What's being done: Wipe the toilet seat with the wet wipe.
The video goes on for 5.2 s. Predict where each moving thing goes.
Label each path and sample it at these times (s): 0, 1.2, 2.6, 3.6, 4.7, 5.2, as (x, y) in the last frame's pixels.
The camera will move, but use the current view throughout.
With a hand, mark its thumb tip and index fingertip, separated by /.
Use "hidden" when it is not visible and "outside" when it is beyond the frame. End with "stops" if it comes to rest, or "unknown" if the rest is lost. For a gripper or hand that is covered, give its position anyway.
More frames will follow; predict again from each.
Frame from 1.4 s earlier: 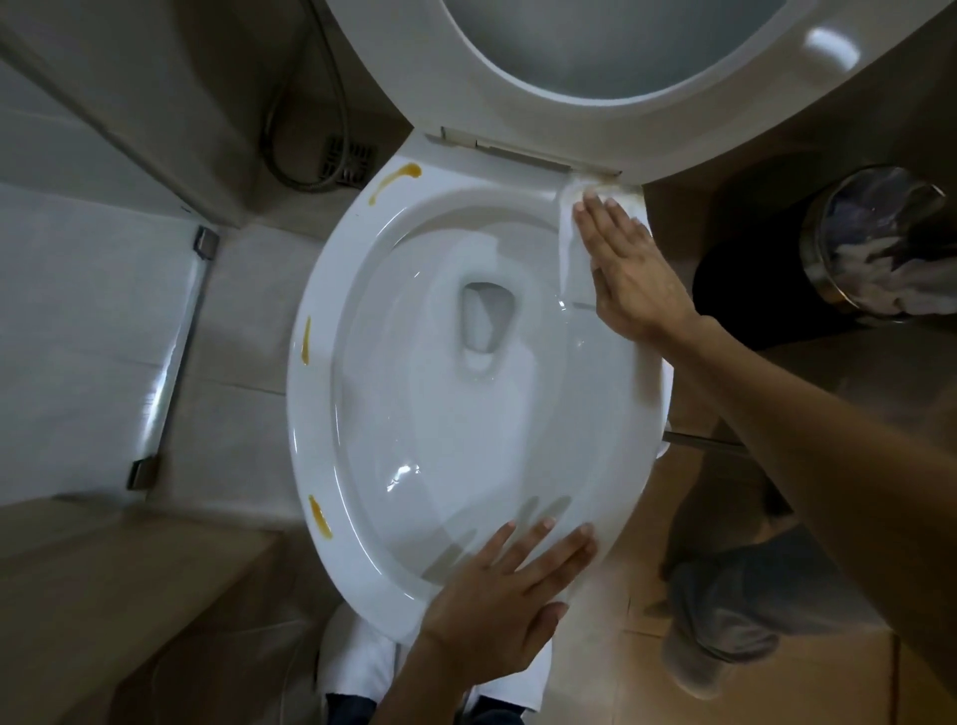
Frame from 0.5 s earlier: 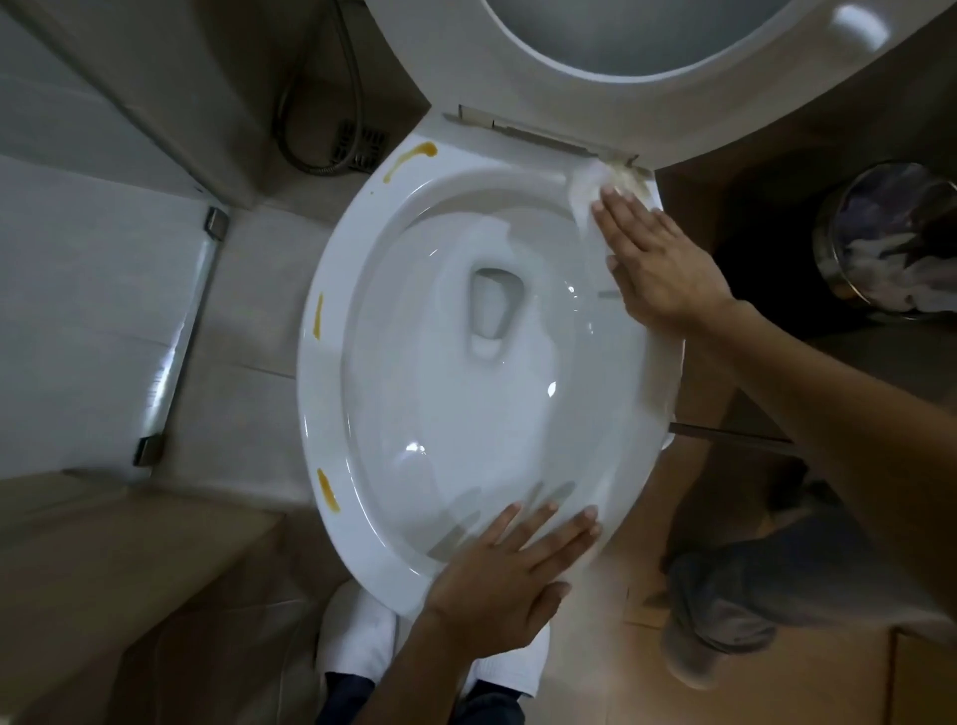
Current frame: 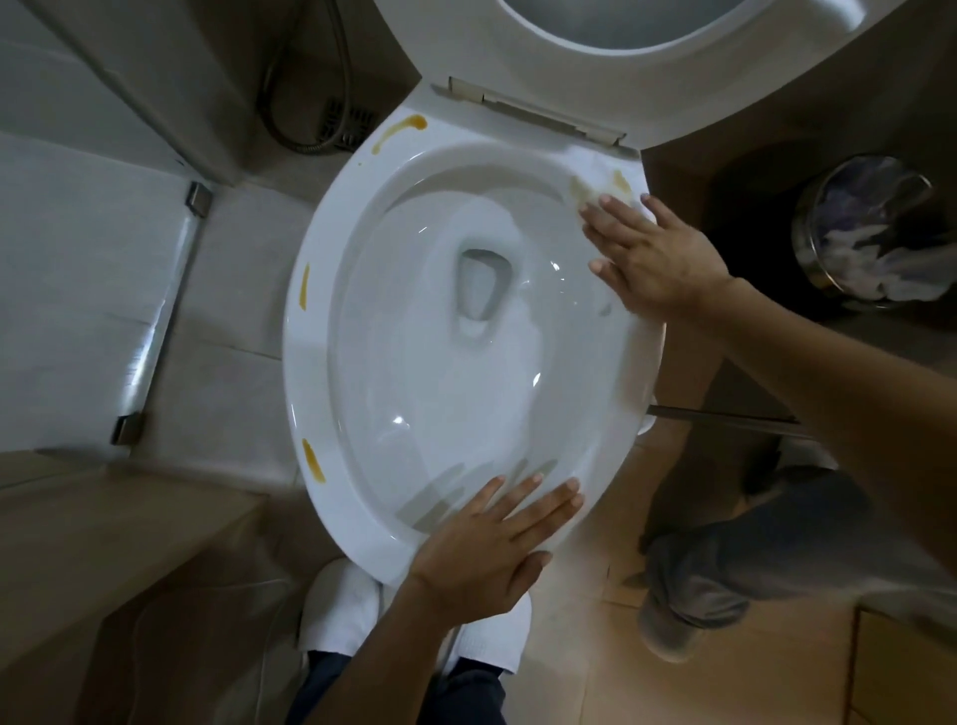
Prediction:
white wet wipe: (603, 214) (540, 183) (629, 294) (602, 422) (636, 327) (630, 348)
right hand: (592, 262)/(590, 224) (546, 238)/(528, 173) (620, 339)/(617, 308) (605, 440)/(581, 421) (638, 364)/(634, 310) (625, 388)/(614, 340)

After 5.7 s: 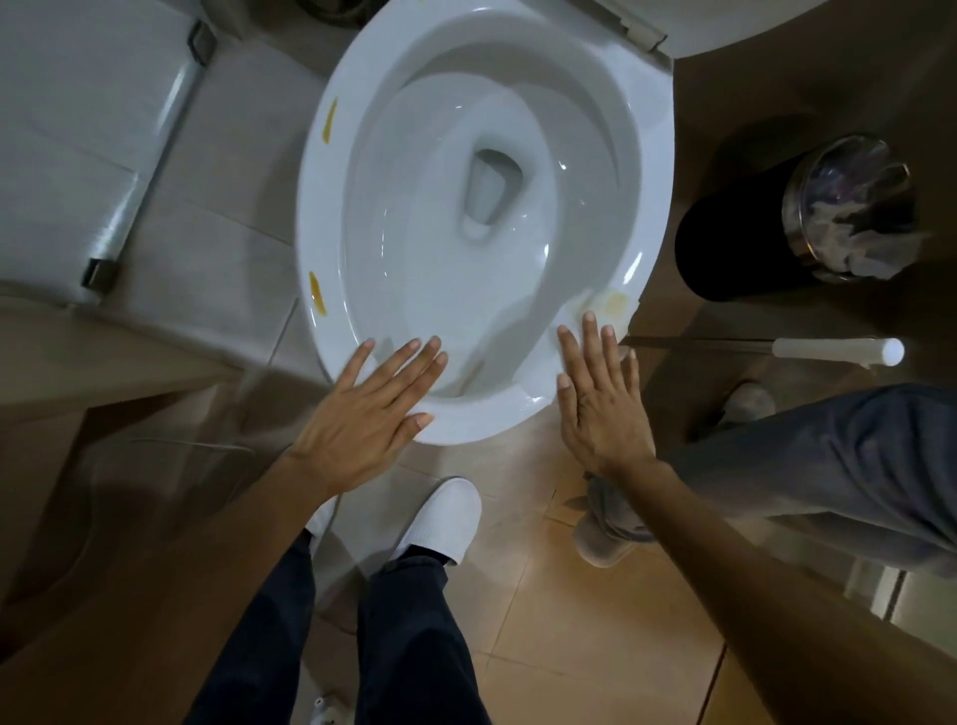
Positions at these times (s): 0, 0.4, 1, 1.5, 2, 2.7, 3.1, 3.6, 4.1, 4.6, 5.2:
white wet wipe: (580, 336) (479, 405) (481, 401) (520, 380) (452, 411) (461, 411) (410, 403) (404, 385) (326, 288) (359, 361) (317, 255)
left hand: (427, 409)/(437, 352) (413, 402)/(425, 346) (412, 403)/(424, 347) (411, 403)/(423, 346) (351, 403)/(367, 346) (442, 432)/(455, 375) (451, 434)/(468, 386) (434, 430)/(444, 378) (366, 322)/(360, 268) (396, 398)/(402, 348) (353, 281)/(365, 227)
right hand: (565, 375)/(570, 325) (460, 439)/(465, 384) (463, 417)/(465, 392) (494, 413)/(506, 360) (431, 447)/(441, 390) (553, 320)/(581, 283) (573, 273)/(620, 244) (576, 276)/(632, 246) stops

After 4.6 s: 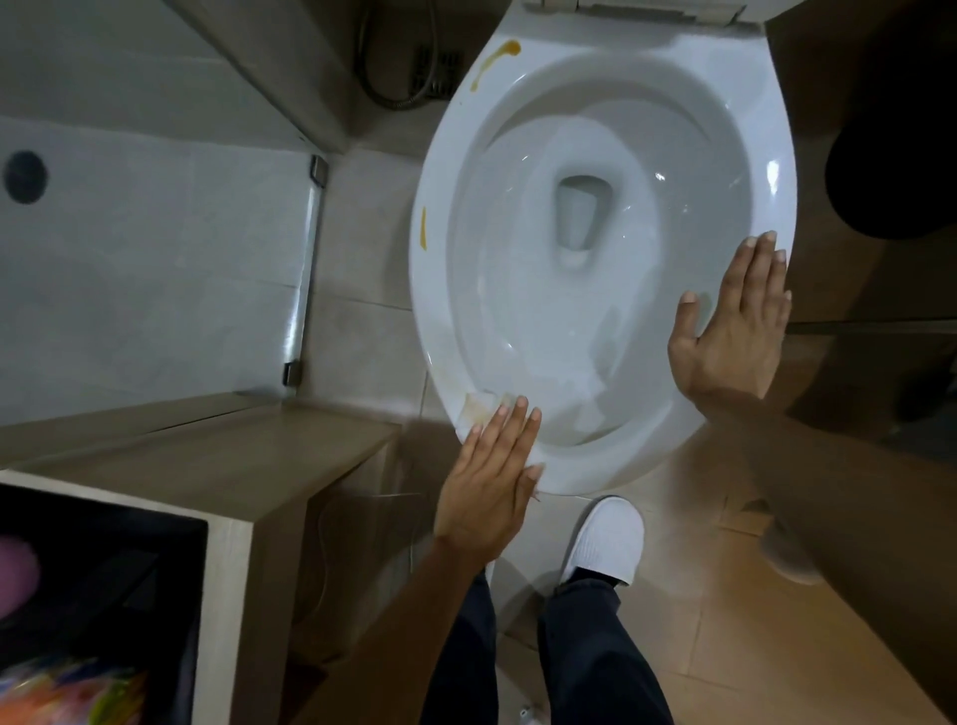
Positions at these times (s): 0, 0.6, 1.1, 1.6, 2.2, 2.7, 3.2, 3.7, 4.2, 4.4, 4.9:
white wet wipe: (492, 428) (438, 346) (425, 316) (427, 232) (430, 231) (443, 156) (442, 193) (438, 208) (464, 112) (475, 80) (483, 82)
left hand: (531, 457)/(527, 406) (472, 359)/(472, 308) (467, 340)/(441, 290) (461, 254)/(437, 206) (463, 257)/(438, 208) (466, 182)/(455, 130) (468, 220)/(455, 170) (467, 234)/(454, 184) (475, 142)/(462, 88) (489, 103)/(480, 49) (466, 140)/(475, 79)

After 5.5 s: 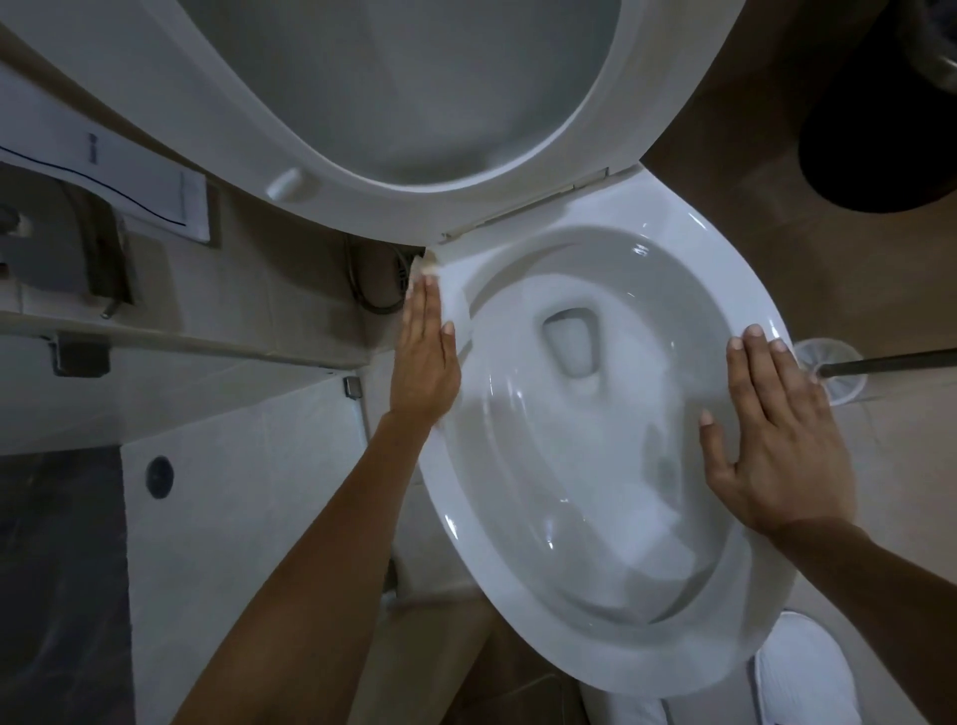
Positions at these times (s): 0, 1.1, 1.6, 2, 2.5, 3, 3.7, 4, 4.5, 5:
white wet wipe: (440, 294) (489, 253) (434, 326) (431, 364) (437, 331) (439, 315) (487, 261) (481, 265) (433, 340) (434, 393)
left hand: (445, 320)/(429, 278) (534, 263)/(506, 221) (453, 360)/(439, 318) (444, 420)/(443, 370) (448, 378)/(454, 336) (453, 381)/(446, 346) (491, 315)/(520, 263) (489, 315)/(507, 260) (441, 393)/(444, 368) (456, 460)/(451, 436)

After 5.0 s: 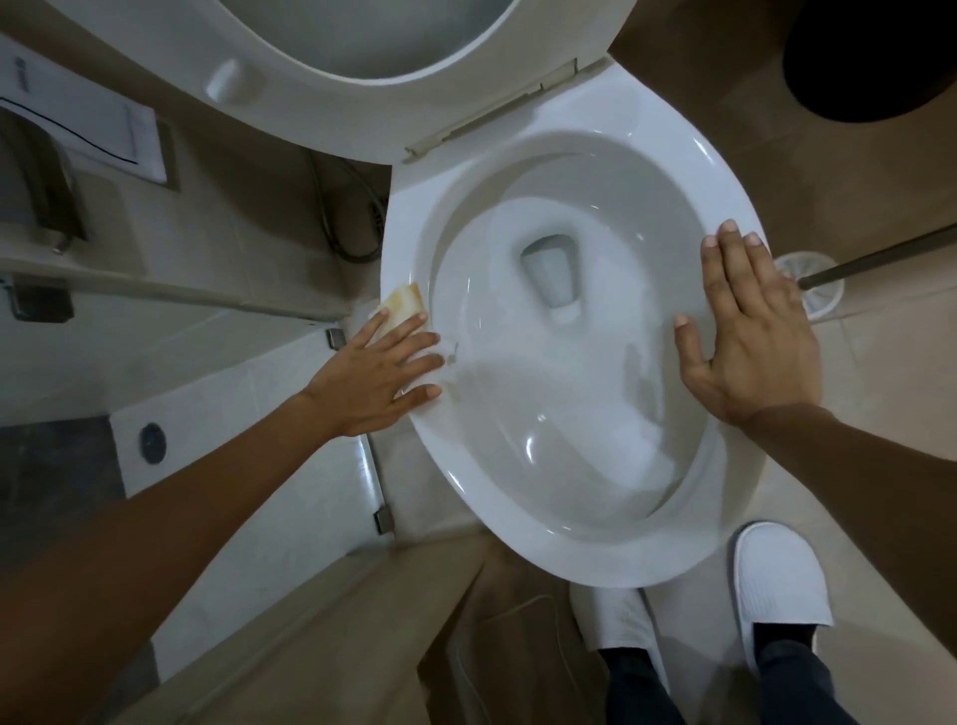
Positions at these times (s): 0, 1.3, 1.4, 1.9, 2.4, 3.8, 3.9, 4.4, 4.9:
white wet wipe: (410, 321) (498, 501) (513, 514) (563, 539) (584, 548) (470, 490) (450, 456) (424, 419) (400, 326)
left hand: (434, 385)/(431, 367) (561, 555)/(550, 512) (577, 568)/(566, 521) (627, 587)/(614, 520) (615, 629)/(612, 556) (516, 527)/(503, 473) (488, 486)/(477, 435) (438, 456)/(422, 406) (413, 359)/(398, 314)
right hand: (686, 317)/(718, 237) (686, 315)/(722, 237) (687, 315)/(722, 236) (685, 316)/(720, 236) (684, 317)/(722, 236) (659, 462)/(686, 390) (640, 482)/(660, 411) (507, 541)/(481, 486) (504, 544)/(475, 492)

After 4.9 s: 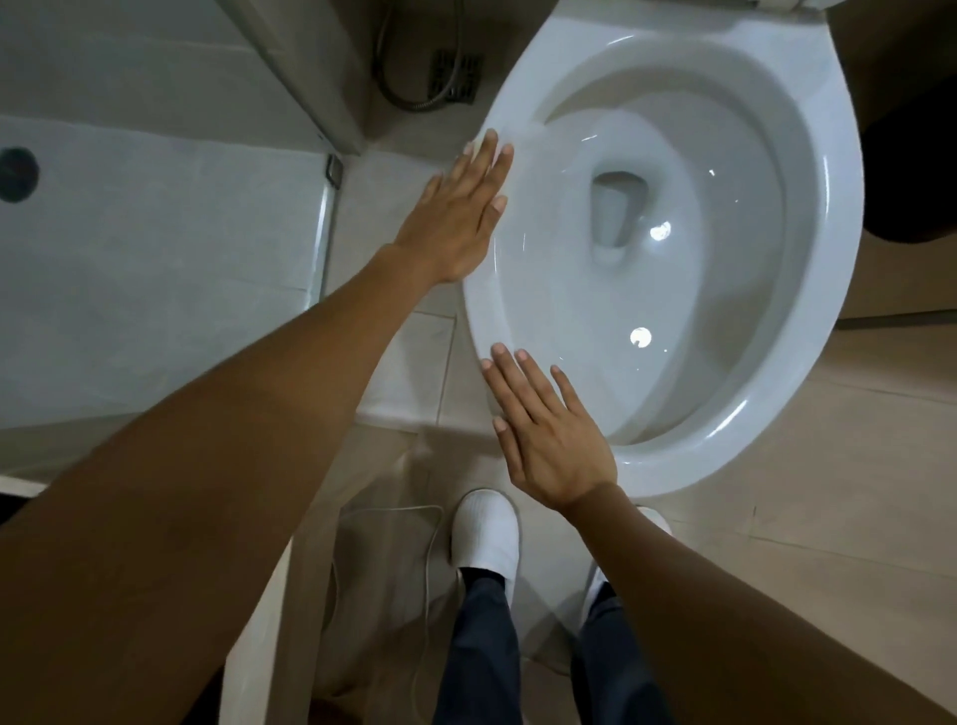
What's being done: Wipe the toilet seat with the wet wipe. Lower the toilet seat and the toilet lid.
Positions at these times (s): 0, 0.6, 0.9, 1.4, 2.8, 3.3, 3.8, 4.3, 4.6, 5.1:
white wet wipe: (501, 157) (498, 164) (524, 92) (495, 169) (326, 342) outside (79, 619) (47, 704) (47, 704) hidden
left hand: (497, 198)/(501, 145) (500, 210)/(500, 157) (526, 147)/(522, 94) (507, 224)/(506, 162) (324, 363)/(310, 330) outside (95, 621)/(80, 593) (138, 595)/(59, 568) (59, 706)/outside unknown
right hand: (501, 417)/(493, 359) (503, 417)/(496, 359) (503, 416)/(497, 359) (502, 412)/(496, 358) (506, 416)/(500, 356) (500, 420)/(497, 357) (499, 420)/(496, 358) (489, 435)/(490, 352) (498, 490)/(506, 358) unknown

